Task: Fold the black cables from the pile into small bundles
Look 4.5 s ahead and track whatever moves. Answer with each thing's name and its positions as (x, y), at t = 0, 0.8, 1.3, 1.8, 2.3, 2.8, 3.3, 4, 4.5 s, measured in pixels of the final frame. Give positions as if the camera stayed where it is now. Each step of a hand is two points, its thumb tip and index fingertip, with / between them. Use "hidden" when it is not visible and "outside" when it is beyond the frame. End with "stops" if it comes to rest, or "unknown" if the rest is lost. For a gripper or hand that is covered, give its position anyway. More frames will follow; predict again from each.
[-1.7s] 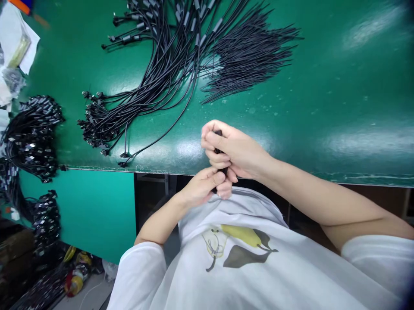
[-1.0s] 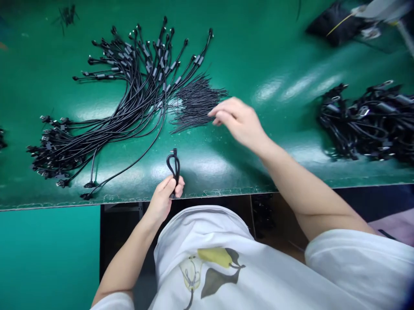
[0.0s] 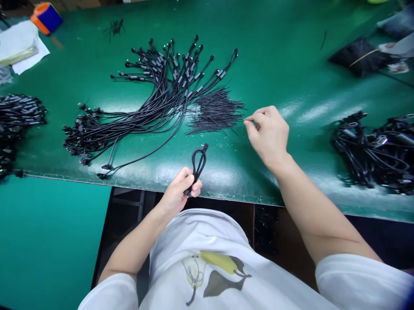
black cable with connectors: (197, 169) (194, 171) (191, 187) (196, 187) (193, 187) (191, 186) (182, 183) (188, 183) (194, 184)
black twist tie: (241, 121) (192, 175) hidden hidden hidden hidden (188, 185) (188, 184) hidden
left hand: (198, 174)/(190, 180) (193, 176)/(200, 172) (196, 187)/(196, 190) (201, 182)/(207, 188) (193, 186)/(200, 186) (191, 183)/(193, 190) (182, 184)/(188, 184) (196, 196)/(196, 179) (196, 195)/(197, 170)
right hand: (245, 121)/(242, 124) (194, 188)/(194, 186) (195, 193)/(191, 186) (202, 195)/(202, 185) (198, 193)/(199, 186) (194, 188)/(200, 188) (185, 176)/(193, 185) (189, 182)/(202, 190) (189, 188)/(189, 187)

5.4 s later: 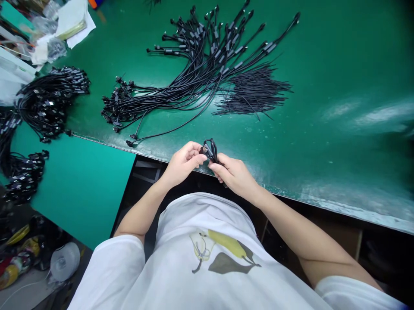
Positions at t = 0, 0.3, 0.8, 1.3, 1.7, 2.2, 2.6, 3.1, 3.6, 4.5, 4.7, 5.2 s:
black cable with connectors: (212, 155) (219, 156) (222, 160) (221, 152) (218, 148) (306, 151) (341, 157) (358, 159) (341, 151) (228, 165) (228, 163) (384, 148)
left hand: (207, 155)/(204, 153) (205, 156)/(213, 143) (210, 159)/(219, 142) (214, 153)/(215, 140) (211, 150)/(212, 142) (161, 135)/(161, 134) (165, 144)/(166, 136) (156, 141)/(154, 141) (172, 148)/(172, 141) (222, 164)/(224, 155) (223, 162)/(227, 153) (163, 150)/(157, 138)
right hand: (210, 164)/(214, 169) (214, 159)/(210, 168) (220, 159)/(213, 167) (215, 164)/(218, 151) (224, 157)/(217, 147) (310, 153)/(301, 157) (328, 167)/(327, 159) (351, 167)/(348, 164) (338, 162)/(326, 151) (231, 172)/(229, 174) (231, 171)/(229, 173) (358, 160)/(364, 160)

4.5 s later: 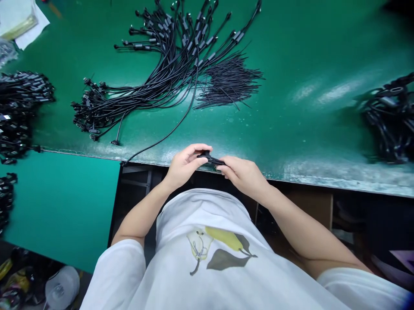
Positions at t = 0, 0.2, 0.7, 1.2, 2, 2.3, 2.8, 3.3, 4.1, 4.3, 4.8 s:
black cable with connectors: (214, 161) (214, 159) (342, 124) (350, 142) hidden hidden hidden hidden hidden hidden hidden
black cable with connectors: (192, 102) (192, 102) (193, 101) (187, 100) (176, 87) (170, 168) (184, 151) (159, 145) (179, 156) (186, 160) (197, 159)
left hand: (208, 160)/(210, 150) (209, 158)/(212, 148) (149, 154)/(140, 142) (143, 167)/(136, 163) (113, 178)/(121, 189) (158, 171)/(164, 162) (158, 174)/(169, 177) (145, 152)/(157, 152) (177, 162)/(178, 170) (199, 170)/(187, 159) (208, 176)/(205, 171)
right hand: (218, 166)/(217, 168) (218, 165)/(217, 167) (323, 137)/(327, 137) (207, 142)/(199, 133) outside (212, 154)/(209, 158) (217, 128)/(220, 123) (209, 172)/(217, 174) (190, 144)/(193, 151) (189, 145)/(187, 150) (190, 128)/(186, 130)

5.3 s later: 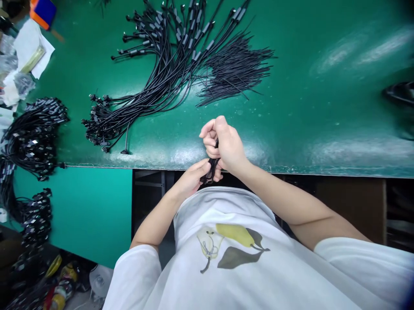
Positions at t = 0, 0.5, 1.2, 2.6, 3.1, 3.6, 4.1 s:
black cable with connectors: (213, 162) (220, 154) (205, 142) (207, 154) (208, 162) (208, 156) (203, 147)
black twist tie: hidden hidden (244, 95) hidden hidden hidden (204, 144)
left hand: (214, 163)/(220, 169) (220, 154)/(226, 164) (209, 144)/(210, 148) (203, 158)/(210, 151) (209, 168)/(213, 157) (208, 167)/(214, 156) (200, 166)/(208, 171)
right hand: (222, 107)/(205, 134) (231, 94)/(212, 130) (256, 93)/(261, 94) (207, 170)/(203, 166) (207, 176)/(207, 172) (206, 164)/(213, 164) (204, 148)/(212, 156)

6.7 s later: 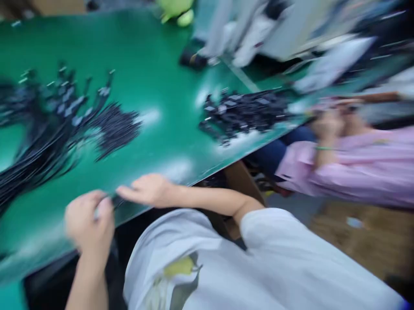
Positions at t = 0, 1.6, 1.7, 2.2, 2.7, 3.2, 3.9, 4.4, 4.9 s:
black cable with connectors: (115, 201) (212, 122) (210, 122) (204, 124) hidden hidden hidden hidden hidden
black cable with connectors: hidden hidden hidden hidden hidden (28, 164) outside (74, 108) (132, 202)
right hand: (134, 196)/(120, 194) (212, 129)/(217, 116) (211, 129)/(216, 116) (193, 135)/(192, 128) (108, 177)/(110, 174) (31, 178)/(18, 174) unknown

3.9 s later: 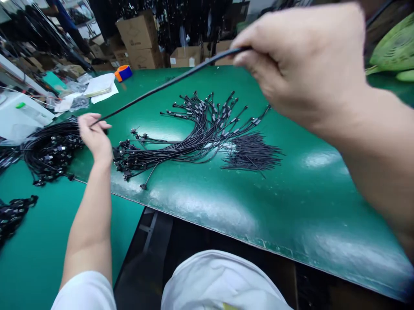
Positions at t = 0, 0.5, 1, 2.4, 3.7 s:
black cable with connectors: (188, 73) (284, 130) (291, 239) (255, 222) (271, 246)
right hand: (238, 55)/(229, 53) (355, 138)/(345, 139) (285, 214)/(285, 206) (252, 241)/(252, 244) (291, 199)/(264, 211)

